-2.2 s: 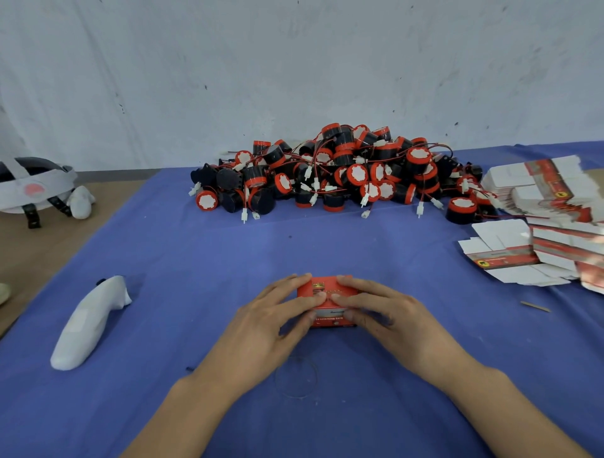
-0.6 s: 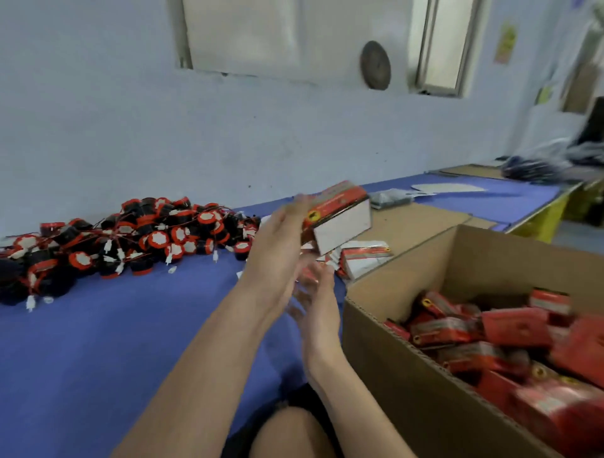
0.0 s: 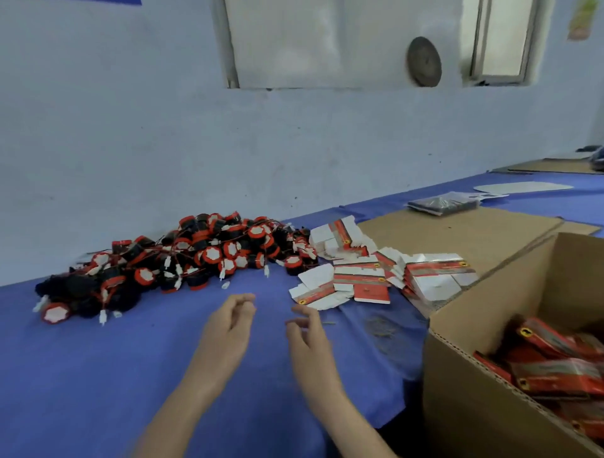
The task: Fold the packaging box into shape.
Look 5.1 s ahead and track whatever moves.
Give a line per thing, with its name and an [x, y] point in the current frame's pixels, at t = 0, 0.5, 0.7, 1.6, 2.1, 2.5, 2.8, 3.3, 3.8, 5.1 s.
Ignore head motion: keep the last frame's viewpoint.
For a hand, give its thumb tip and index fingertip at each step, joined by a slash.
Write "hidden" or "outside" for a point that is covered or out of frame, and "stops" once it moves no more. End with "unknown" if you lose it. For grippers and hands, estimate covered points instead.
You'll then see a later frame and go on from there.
red and white packaging box: [316, 287] [314, 288] [307, 282] [190, 344] [182, 337] [168, 360] [164, 358] [173, 354] [190, 346] [190, 339]
left hand: [250, 301]/[260, 295] [207, 351]/[215, 347] [207, 345]/[210, 335] [194, 347]/[199, 318] [187, 332]/[188, 312] [143, 325]/[148, 313] [119, 337]/[138, 301] [147, 324]/[166, 313] [138, 318]/[176, 307] [157, 328]/[191, 322]
right hand: [291, 327]/[286, 310] [300, 308]/[310, 297] [298, 292]/[297, 291] [178, 315]/[193, 290] [173, 329]/[188, 294] [174, 326]/[167, 301] [158, 337]/[158, 321] [162, 334]/[163, 323] [189, 336]/[182, 322] [183, 335]/[184, 300]

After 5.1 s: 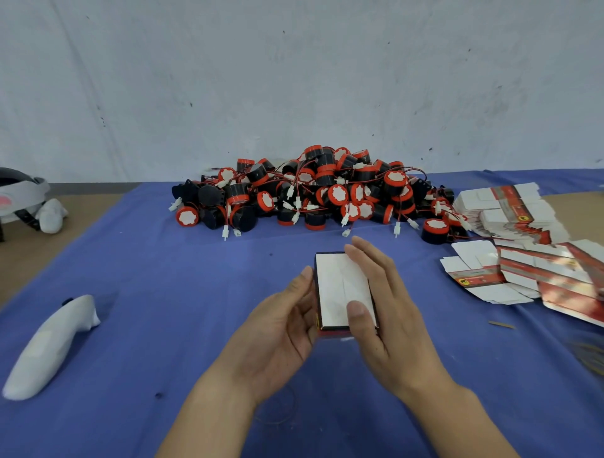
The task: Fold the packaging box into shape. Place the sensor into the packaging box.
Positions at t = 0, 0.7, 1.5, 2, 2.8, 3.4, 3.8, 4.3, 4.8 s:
red and white packaging box: [343, 295] [328, 299] [363, 307] stops
red and black round sensor: [395, 182] [395, 182] [395, 182] [402, 181] [398, 154] [433, 228] [381, 252] [360, 252] [390, 218]
left hand: [310, 269]/[347, 273] [330, 324]/[362, 312] [403, 182]/[396, 172] [408, 181]/[402, 195] [395, 151]/[390, 164] [410, 215]/[421, 189] [348, 240]/[356, 219] [338, 229]/[352, 223] [367, 233]/[376, 227]
right hand: [355, 292]/[348, 243] [348, 292]/[342, 263] [448, 246]/[437, 241] [470, 255]/[461, 248] [463, 237]/[454, 230] [430, 228]/[433, 196] [385, 267]/[388, 228] [357, 262]/[367, 210] [398, 229]/[402, 207]

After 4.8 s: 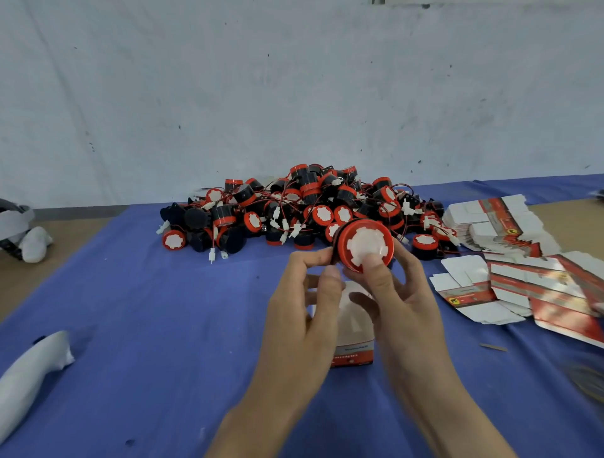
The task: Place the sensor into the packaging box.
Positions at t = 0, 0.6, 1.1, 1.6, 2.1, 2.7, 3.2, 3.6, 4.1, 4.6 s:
red and white packaging box: [353, 335] [353, 335] [337, 326] [335, 327] [332, 332] [332, 333] [329, 334] [326, 337] [320, 342] [316, 343]
red and black round sensor: [363, 246] [344, 287] [333, 318] [331, 328] [329, 334] [328, 334] [325, 336] [318, 344] stops
left hand: [338, 265]/[347, 258] [321, 271]/[320, 280] [321, 297]/[315, 307] [319, 318]/[319, 321] [299, 338]/[305, 329] [305, 322]/[300, 340] [288, 315]/[304, 309] [288, 315]/[298, 310] [295, 302]/[302, 317] [313, 311]/[320, 316]
right hand: [370, 259]/[378, 232] [364, 334]/[392, 259] [322, 365]/[345, 323] [337, 325]/[341, 319] [338, 326]/[341, 317] [336, 325]/[341, 317] [340, 324]/[331, 303] [355, 299]/[326, 322] [337, 305]/[322, 300] [340, 311]/[317, 305]

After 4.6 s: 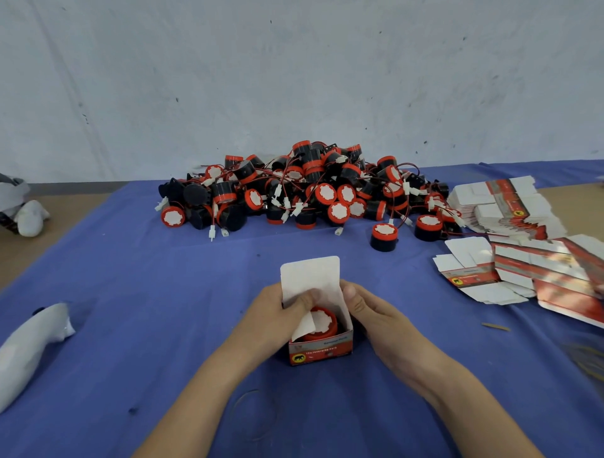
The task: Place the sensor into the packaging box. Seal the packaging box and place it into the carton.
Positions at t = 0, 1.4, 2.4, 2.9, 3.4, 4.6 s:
red and white packaging box: [318, 319] [316, 338] [312, 338] [312, 337] [321, 315] hidden
left hand: [316, 287]/[322, 293] [312, 344]/[321, 319] [300, 353]/[314, 324] [298, 351]/[314, 325] [291, 289]/[312, 291] outside
right hand: [344, 288]/[320, 282] [331, 331]/[316, 310] [330, 356]/[310, 314] [333, 351]/[315, 313] [318, 309]/[317, 293] unknown

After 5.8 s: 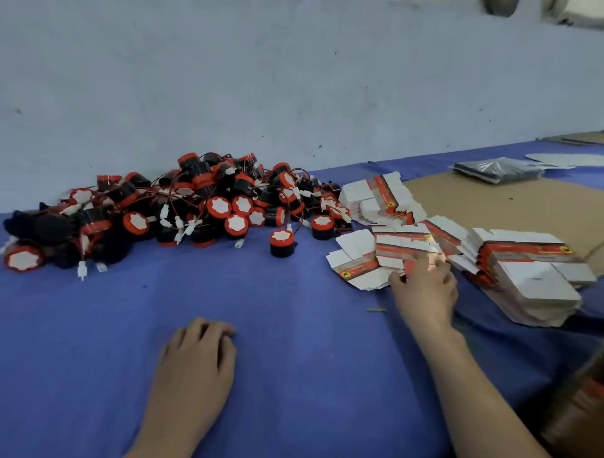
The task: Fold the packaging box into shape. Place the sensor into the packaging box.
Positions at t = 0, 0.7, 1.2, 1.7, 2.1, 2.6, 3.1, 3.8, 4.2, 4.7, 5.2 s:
red and white packaging box: [409, 250] [323, 245] [198, 331] [200, 337] [185, 356] [205, 358] [222, 350] [208, 342] [155, 310] [189, 321] [194, 324]
left hand: [226, 342]/[234, 336] [213, 302]/[214, 290] [193, 321]/[204, 298] [227, 360]/[216, 304] [149, 332]/[177, 272] [193, 335]/[206, 313] [185, 308]/[217, 288] [174, 316]/[218, 310] [177, 322]/[165, 326] [213, 348]/[224, 317] [289, 248]/[285, 236]
right hand: [397, 275]/[422, 259] [330, 289]/[353, 245] [221, 350]/[251, 267] [204, 322]/[214, 266] [194, 323]/[187, 283] [205, 334]/[193, 291] [223, 335]/[206, 304] [181, 350]/[195, 279] [221, 330]/[205, 281] [274, 298]/[279, 261] [318, 274]/[322, 254]

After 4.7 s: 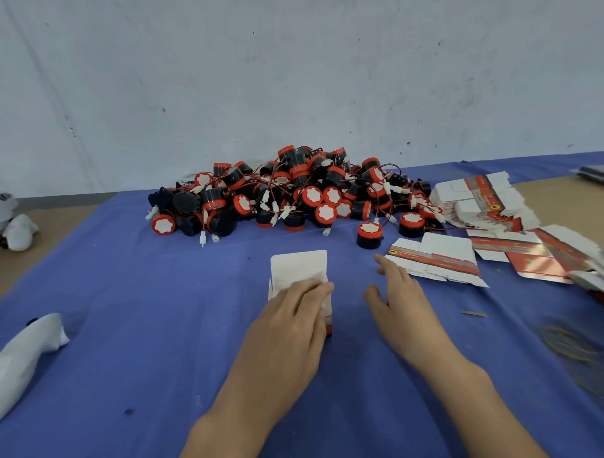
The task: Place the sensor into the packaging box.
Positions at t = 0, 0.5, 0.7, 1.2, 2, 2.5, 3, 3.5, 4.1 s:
red and white packaging box: [301, 288] [305, 292] [305, 292] [305, 292] [305, 292] [305, 292] [305, 292] [280, 341] [276, 345]
red and black round sensor: [370, 235] [377, 232] [370, 232] [418, 233] [359, 247] [342, 226] [275, 196] [248, 271] hidden
left hand: [322, 314]/[331, 290] [384, 239]/[379, 227] [377, 234]/[360, 219] [443, 240]/[419, 211] [334, 226]/[340, 214] [307, 219]/[323, 205] [259, 197]/[257, 175] [227, 251]/[246, 249] [262, 316]/[282, 322]
right hand: [369, 284]/[375, 250] [413, 268]/[417, 249] [436, 265]/[440, 243] [439, 230]/[433, 225] [345, 272]/[361, 225] [366, 225]/[350, 205] [331, 230]/[328, 213] [302, 301]/[289, 278] [279, 316]/[264, 284]

